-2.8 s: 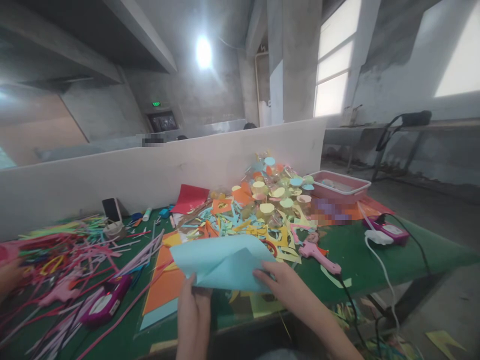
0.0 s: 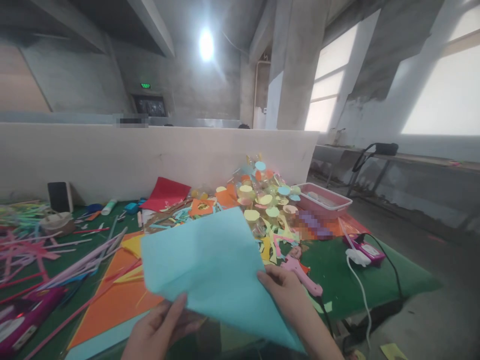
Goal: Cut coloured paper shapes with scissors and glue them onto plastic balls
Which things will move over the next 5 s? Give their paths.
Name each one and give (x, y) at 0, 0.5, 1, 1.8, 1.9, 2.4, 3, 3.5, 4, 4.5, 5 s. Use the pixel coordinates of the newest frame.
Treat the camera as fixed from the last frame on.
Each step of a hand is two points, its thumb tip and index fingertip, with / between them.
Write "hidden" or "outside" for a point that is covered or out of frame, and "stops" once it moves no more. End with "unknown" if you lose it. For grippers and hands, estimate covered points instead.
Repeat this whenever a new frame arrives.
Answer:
light blue paper sheet: (210, 270) (224, 261) (219, 268) (222, 265) (223, 269) (235, 248) (225, 262) (221, 269) (225, 257) (229, 248) (241, 249)
left hand: (183, 300)/(172, 296) (201, 291)/(199, 293) (192, 291)/(187, 308) (181, 293)/(180, 298) (191, 300)/(186, 302) (199, 301)/(200, 299) (194, 298)/(194, 314) (201, 305)/(198, 330) unknown
right hand: (257, 274)/(266, 288) (268, 267)/(276, 281) (265, 273)/(271, 287) (267, 269)/(263, 276) (271, 266)/(265, 266) (282, 259)/(276, 256) (277, 266)/(270, 265) (277, 259)/(274, 251) (243, 276)/(250, 281) (221, 297)/(225, 332) (229, 294)/(229, 335)

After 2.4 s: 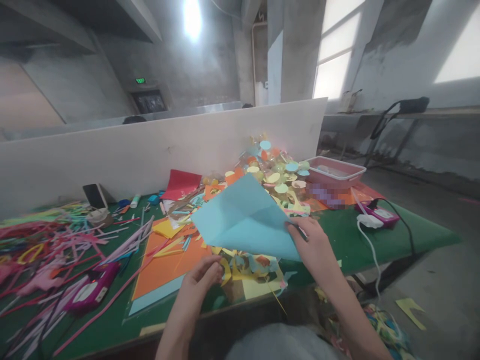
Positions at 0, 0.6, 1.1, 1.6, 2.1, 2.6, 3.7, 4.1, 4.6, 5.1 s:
light blue paper sheet: (246, 220) (238, 231) (235, 236) (238, 227) (240, 220) (251, 220) (198, 221) (201, 215) (183, 179) (185, 188)
left hand: (220, 261)/(221, 261) (216, 259)/(218, 272) (222, 263)/(223, 282) unknown
right hand: (289, 224)/(284, 224) (284, 230)/(279, 231) (284, 225)/(281, 218) (255, 240)/(261, 244) (237, 256)/(244, 281) (244, 254)/(247, 283) (260, 165)/(267, 181) (268, 170)/(270, 189) (254, 184)/(254, 196) (238, 202)/(240, 210)

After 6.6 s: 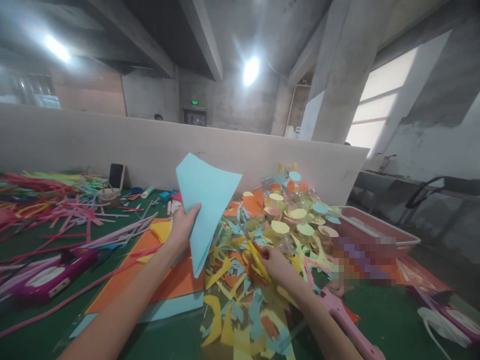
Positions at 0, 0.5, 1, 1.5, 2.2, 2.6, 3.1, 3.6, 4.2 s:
light blue paper sheet: (205, 200) (211, 203) (217, 204) (222, 206) (225, 206) (225, 205) (226, 206) (228, 209) (231, 215)
yellow-handled scissors: (257, 260) (285, 267) (277, 271) (270, 274) (274, 274) (273, 276) (273, 275) (273, 275) (278, 274)
left hand: (201, 204)/(199, 201) (205, 207)/(204, 208) (210, 210)/(208, 213) (214, 212)/(212, 213) (215, 211)/(214, 210) (216, 212)/(213, 210) (217, 213)/(214, 213) (219, 214)/(216, 215) (222, 217)/(220, 217)
right hand: (250, 254)/(257, 259) (262, 239)/(263, 244) unknown

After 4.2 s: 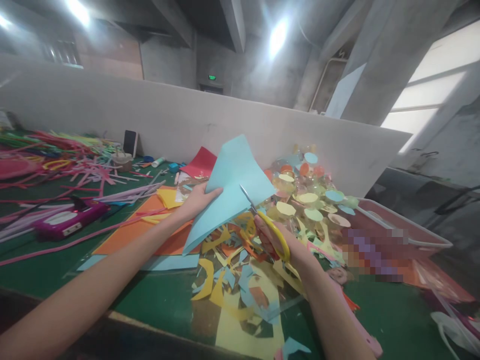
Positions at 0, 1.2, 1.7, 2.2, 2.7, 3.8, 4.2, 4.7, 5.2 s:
light blue paper sheet: (233, 188) (236, 198) (234, 201) (234, 204) (235, 207) (238, 217) (237, 219) (237, 222) (237, 224)
left hand: (223, 189)/(221, 189) (231, 196)/(227, 197) (232, 198)/(230, 198) (234, 200)/(231, 201) (236, 201)/(233, 200) (241, 210)/(238, 213) (238, 202)/(237, 211) (239, 206)/(240, 214) (239, 206)/(239, 214)
right hand: (255, 217)/(260, 237) (255, 222)/(261, 236) (254, 223)/(262, 235) (252, 218)/(261, 233) (252, 215)/(261, 231) (252, 215)/(258, 228) (254, 212)/(259, 229) (253, 213)/(257, 232) (254, 212)/(253, 228)

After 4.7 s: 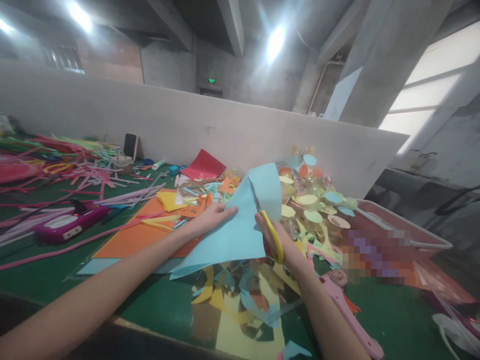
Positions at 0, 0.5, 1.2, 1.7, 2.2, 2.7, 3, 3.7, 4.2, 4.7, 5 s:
light blue paper sheet: (237, 224) (237, 226) (235, 228) (235, 235) (234, 233) (231, 236) (227, 217) (232, 217) (250, 210) (238, 194) (213, 177)
yellow-handled scissors: (266, 219) (266, 218) (267, 218) (269, 219) (269, 218) (272, 217) (272, 217) (274, 214) (286, 215) (280, 214) (258, 237)
left hand: (239, 208)/(240, 216) (238, 208)/(239, 216) (240, 210)/(239, 221) (242, 217)/(240, 229) (241, 215)/(240, 226) (239, 211)/(239, 221) (230, 194)/(233, 204) (230, 196)/(230, 198) (237, 214)/(239, 195) (220, 190)/(217, 192) (201, 182)/(198, 179)
right hand: (253, 215)/(257, 234) (254, 214)/(253, 229) (254, 214)/(257, 231) (255, 213)/(260, 229) (255, 213)/(260, 229) (259, 209)/(264, 230) (259, 209)/(262, 228) (258, 219)/(260, 217) (267, 209)/(274, 217) (266, 215)/(269, 222) (259, 237)/(262, 239)

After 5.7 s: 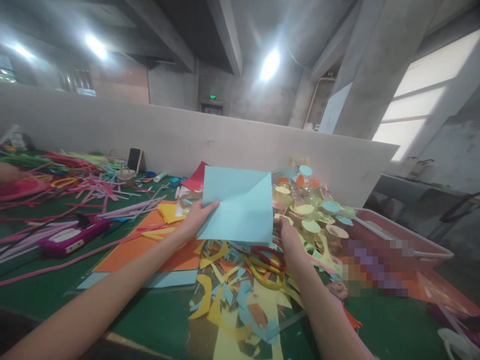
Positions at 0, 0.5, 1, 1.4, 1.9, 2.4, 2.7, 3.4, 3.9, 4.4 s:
light blue paper sheet: (237, 205) (242, 216) (248, 210) (251, 203) (251, 210) (251, 213) (249, 215) stops
left hand: (220, 201)/(218, 203) (227, 210)/(226, 210) (221, 211)/(221, 208) (215, 213)/(221, 204) (226, 207)/(224, 204) (228, 216)/(230, 209) (225, 213)/(227, 209) (230, 208)/(228, 209) stops
right hand: (278, 214)/(266, 222) (268, 218)/(266, 219) (276, 219)/(280, 219) (284, 224)/(286, 218) (272, 215)/(272, 214) (274, 211)/(275, 213) (273, 216)/(270, 216) (275, 214)/(271, 216) (277, 213)/(272, 215) (280, 215)/(274, 220)

